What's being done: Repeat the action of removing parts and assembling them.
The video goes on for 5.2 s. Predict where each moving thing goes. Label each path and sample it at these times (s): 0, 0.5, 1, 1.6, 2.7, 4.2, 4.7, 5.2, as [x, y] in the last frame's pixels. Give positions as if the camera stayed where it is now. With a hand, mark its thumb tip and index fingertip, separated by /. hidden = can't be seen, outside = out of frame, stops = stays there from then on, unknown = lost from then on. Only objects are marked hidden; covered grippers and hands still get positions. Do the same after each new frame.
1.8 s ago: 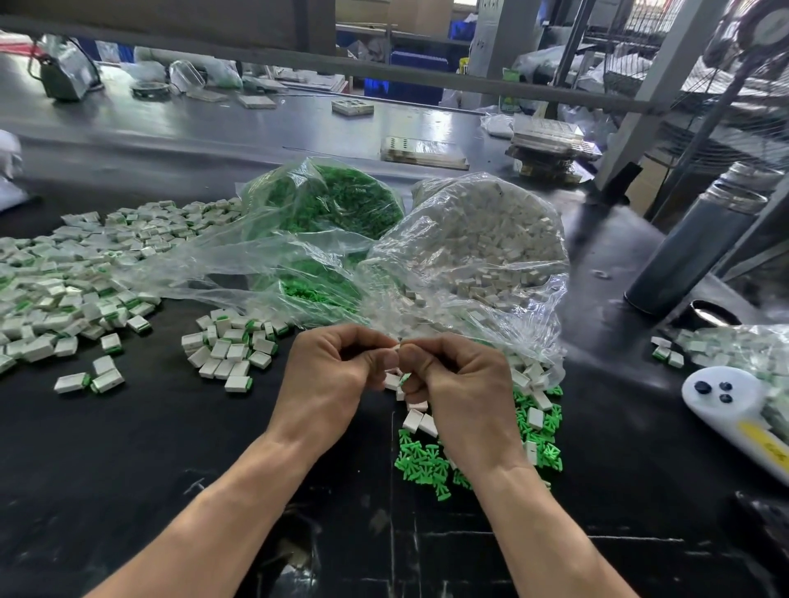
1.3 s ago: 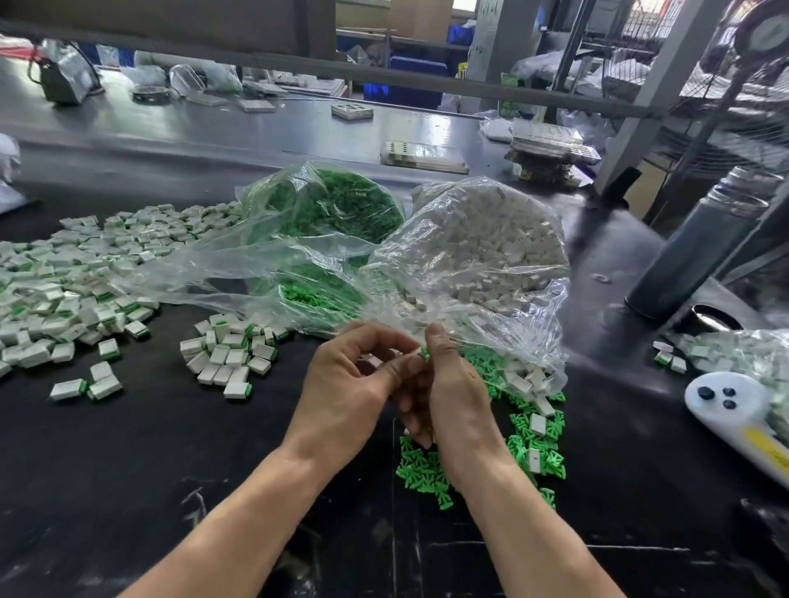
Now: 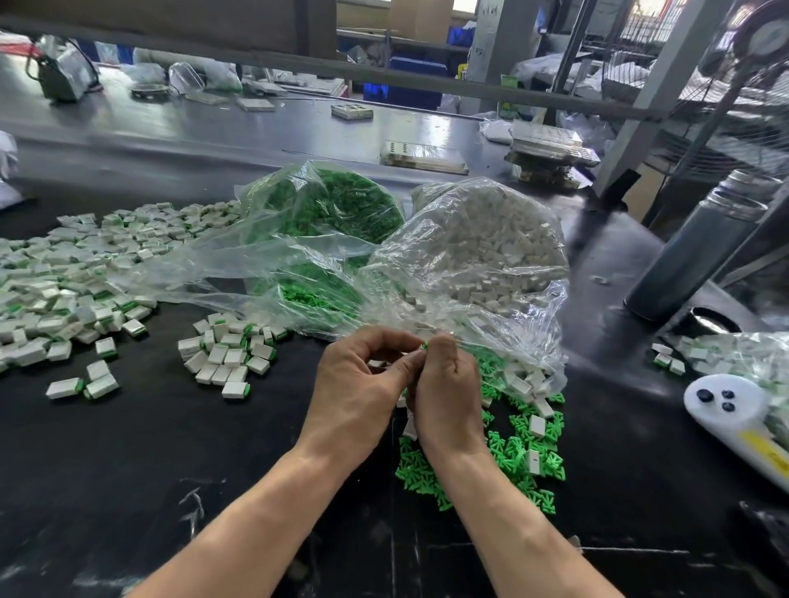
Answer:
white plastic block: hidden hidden hidden hidden [377, 358] [390, 354] [392, 360] [396, 360]
left hand: [426, 352]/[423, 344] [429, 352]/[426, 344] [382, 366]/[381, 355] [248, 335]/[249, 318] [383, 370]/[381, 347] [401, 361]/[395, 346] [393, 368]/[395, 354] [395, 358]/[395, 349]
right hand: [441, 333]/[396, 372] [445, 322]/[393, 366] [437, 330]/[428, 350] [432, 360]/[430, 373] [413, 352]/[412, 350] [407, 359]/[405, 349] [405, 366]/[399, 362] [407, 359]/[402, 347]

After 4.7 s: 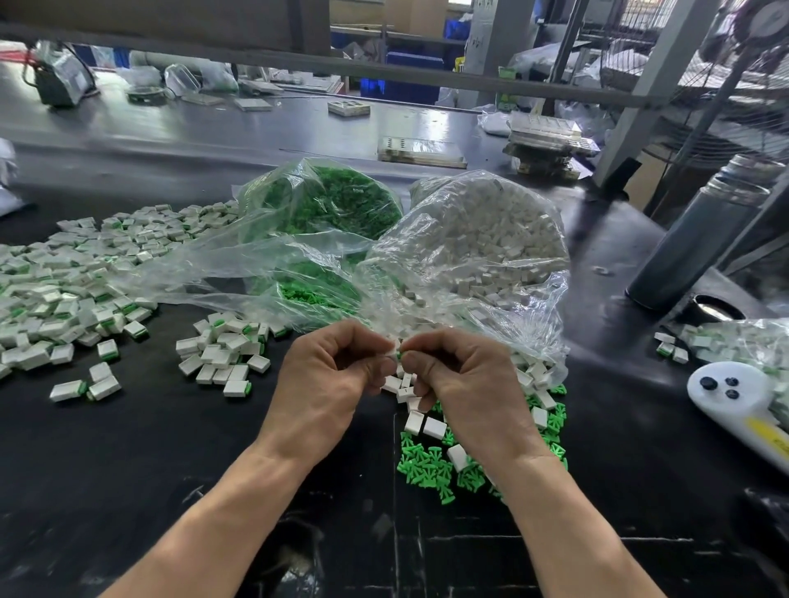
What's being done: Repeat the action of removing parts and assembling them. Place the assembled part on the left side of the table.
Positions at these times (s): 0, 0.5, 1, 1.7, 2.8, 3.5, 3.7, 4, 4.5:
white plastic block: [391, 355] [395, 355] [389, 357] [391, 363] [390, 356] [390, 342] [400, 343] [418, 350] [419, 349]
small green plastic clip: [399, 355] [401, 346] [403, 351] hidden [396, 354] [398, 338] [409, 340] [416, 341] [427, 344]
left hand: [393, 363]/[394, 349] [394, 353]/[394, 344] [401, 364]/[400, 343] [391, 369]/[396, 357] [388, 363]/[396, 360] [391, 346]/[394, 339] [403, 342]/[402, 335] [425, 358]/[426, 354] [426, 354]/[425, 346]
right hand: [404, 361]/[398, 357] [406, 354]/[401, 341] [407, 357]/[406, 356] [400, 365]/[401, 367] [400, 360]/[397, 362] [415, 338]/[398, 349] [435, 309]/[386, 364] [431, 318]/[378, 354] [436, 321]/[391, 363]

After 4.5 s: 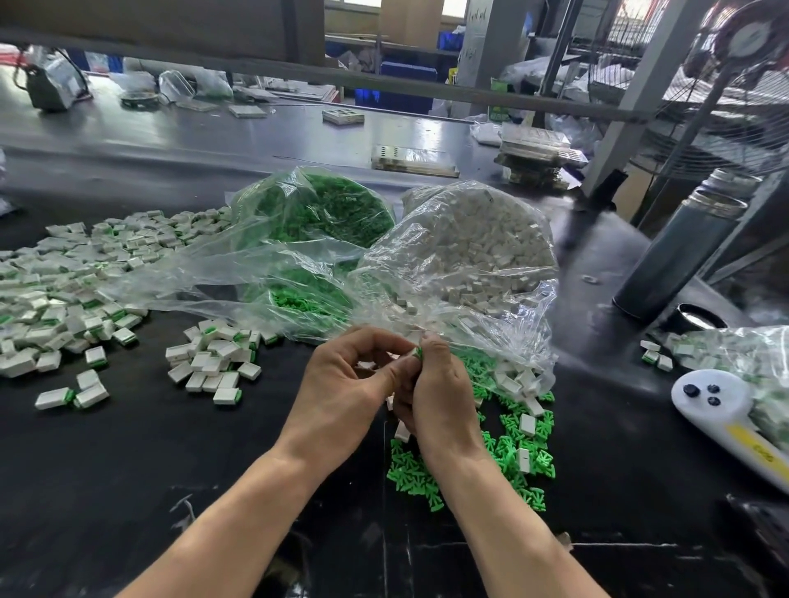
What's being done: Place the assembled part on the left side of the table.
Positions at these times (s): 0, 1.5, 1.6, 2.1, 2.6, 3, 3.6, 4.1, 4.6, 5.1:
white plastic block: [409, 356] [390, 349] [386, 351] hidden hidden hidden hidden hidden hidden hidden
small green plastic clip: [417, 351] [396, 345] [391, 347] hidden hidden hidden hidden hidden hidden hidden
left hand: [416, 361]/[415, 354] [400, 351]/[397, 339] [396, 356]/[393, 348] [309, 362]/[305, 362] [344, 365]/[343, 364] [389, 391]/[389, 378] [388, 355]/[390, 345] [393, 363]/[396, 356] [398, 362]/[394, 363] [400, 364]/[397, 359]
right hand: [426, 328]/[381, 371] [407, 329]/[397, 349] [395, 343]/[391, 345] [414, 344]/[411, 355] [445, 364]/[448, 374] [420, 395]/[432, 397] [411, 349]/[418, 344] [404, 348]/[403, 343] [406, 353]/[407, 346] [401, 354]/[399, 346]

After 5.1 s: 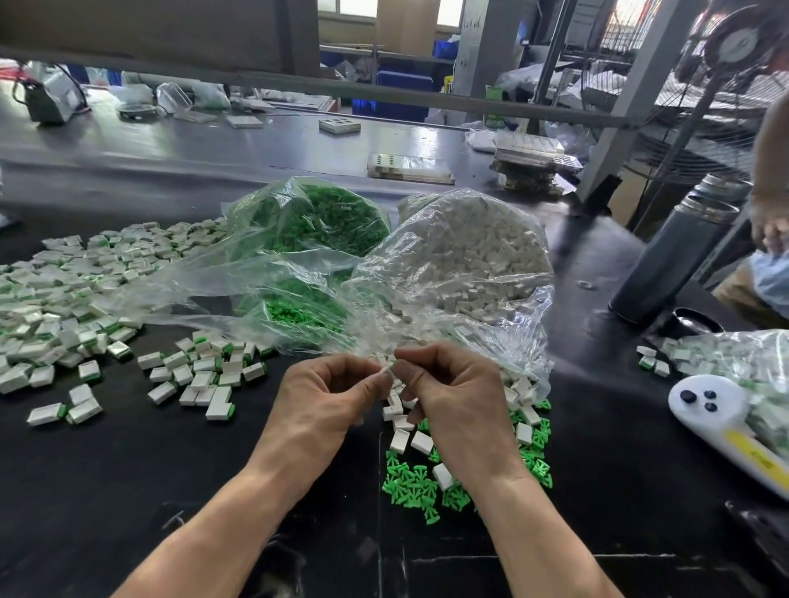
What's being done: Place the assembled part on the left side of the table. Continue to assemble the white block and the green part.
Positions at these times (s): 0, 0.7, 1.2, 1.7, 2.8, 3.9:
white plastic block: [386, 367] [384, 373] [380, 371] [382, 370] [406, 367] [409, 365]
small green plastic clip: [392, 365] [389, 371] [385, 368] hidden [413, 363] [417, 361]
left hand: [394, 375]/[390, 370] [391, 377]/[388, 376] [386, 372]/[383, 372] [388, 375]/[385, 372] [414, 372]/[411, 365] [416, 370]/[413, 362]
right hand: [395, 365]/[392, 357] [393, 370]/[388, 361] [390, 371]/[382, 360] [391, 368]/[387, 358] [422, 337]/[373, 362] [425, 338]/[373, 353]

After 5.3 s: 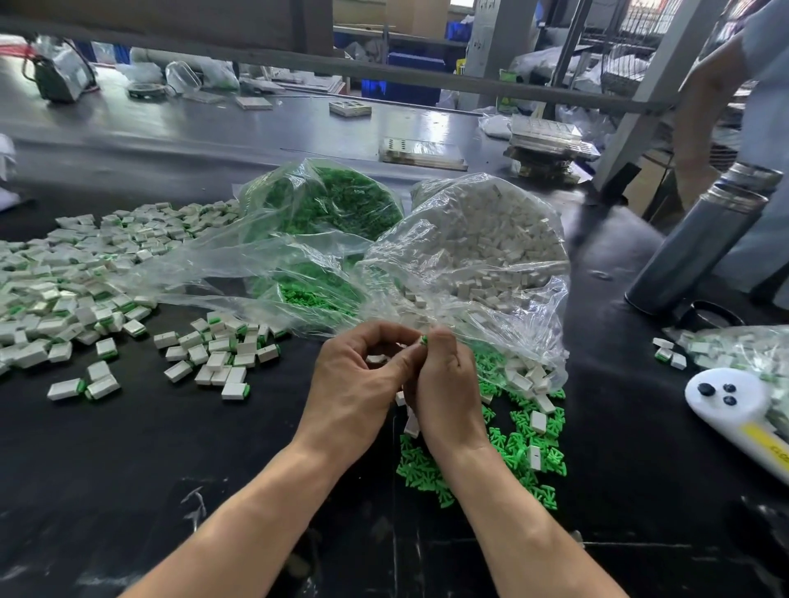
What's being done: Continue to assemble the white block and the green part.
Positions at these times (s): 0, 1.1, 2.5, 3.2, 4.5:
white plastic block: hidden hidden [372, 367] [396, 353] [404, 353]
left hand: [428, 345]/[424, 340] [299, 347]/[296, 344] [380, 373]/[380, 357] [400, 362]/[398, 345] [412, 367]/[406, 353]
right hand: [434, 324]/[383, 349] [445, 349]/[446, 365] [442, 366]/[449, 366] [415, 345]/[415, 346] [419, 342]/[417, 351]

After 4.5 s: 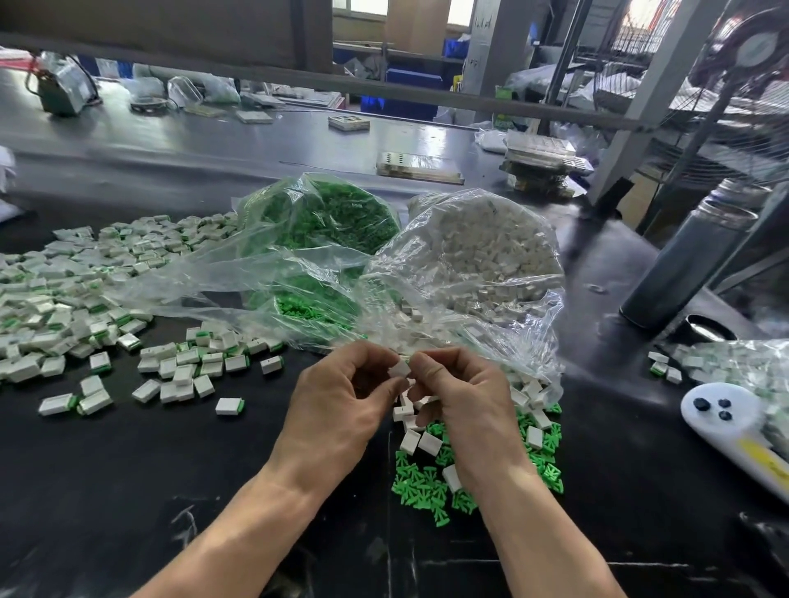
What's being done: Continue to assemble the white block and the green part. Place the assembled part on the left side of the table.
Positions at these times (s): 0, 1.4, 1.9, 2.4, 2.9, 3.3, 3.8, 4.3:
white plastic block: [399, 369] [392, 366] [412, 369] [410, 367] [413, 365] [410, 365] [409, 361] [387, 359]
small green plastic clip: [408, 361] [402, 364] [421, 364] [416, 362] [418, 362] [411, 360] [402, 358] [393, 356]
left hand: [407, 382]/[402, 368] [395, 371]/[394, 358] [415, 373]/[414, 367] [422, 371]/[418, 366] [426, 368]/[421, 365] [423, 368]/[418, 364] [419, 365]/[416, 362] [399, 363]/[394, 360]
right hand: [415, 357]/[413, 366] [432, 334]/[403, 361] [434, 327]/[385, 388] [436, 339]/[390, 381] [432, 333]/[377, 359] [430, 338]/[383, 373] [427, 336]/[380, 373] [396, 357]/[394, 355]

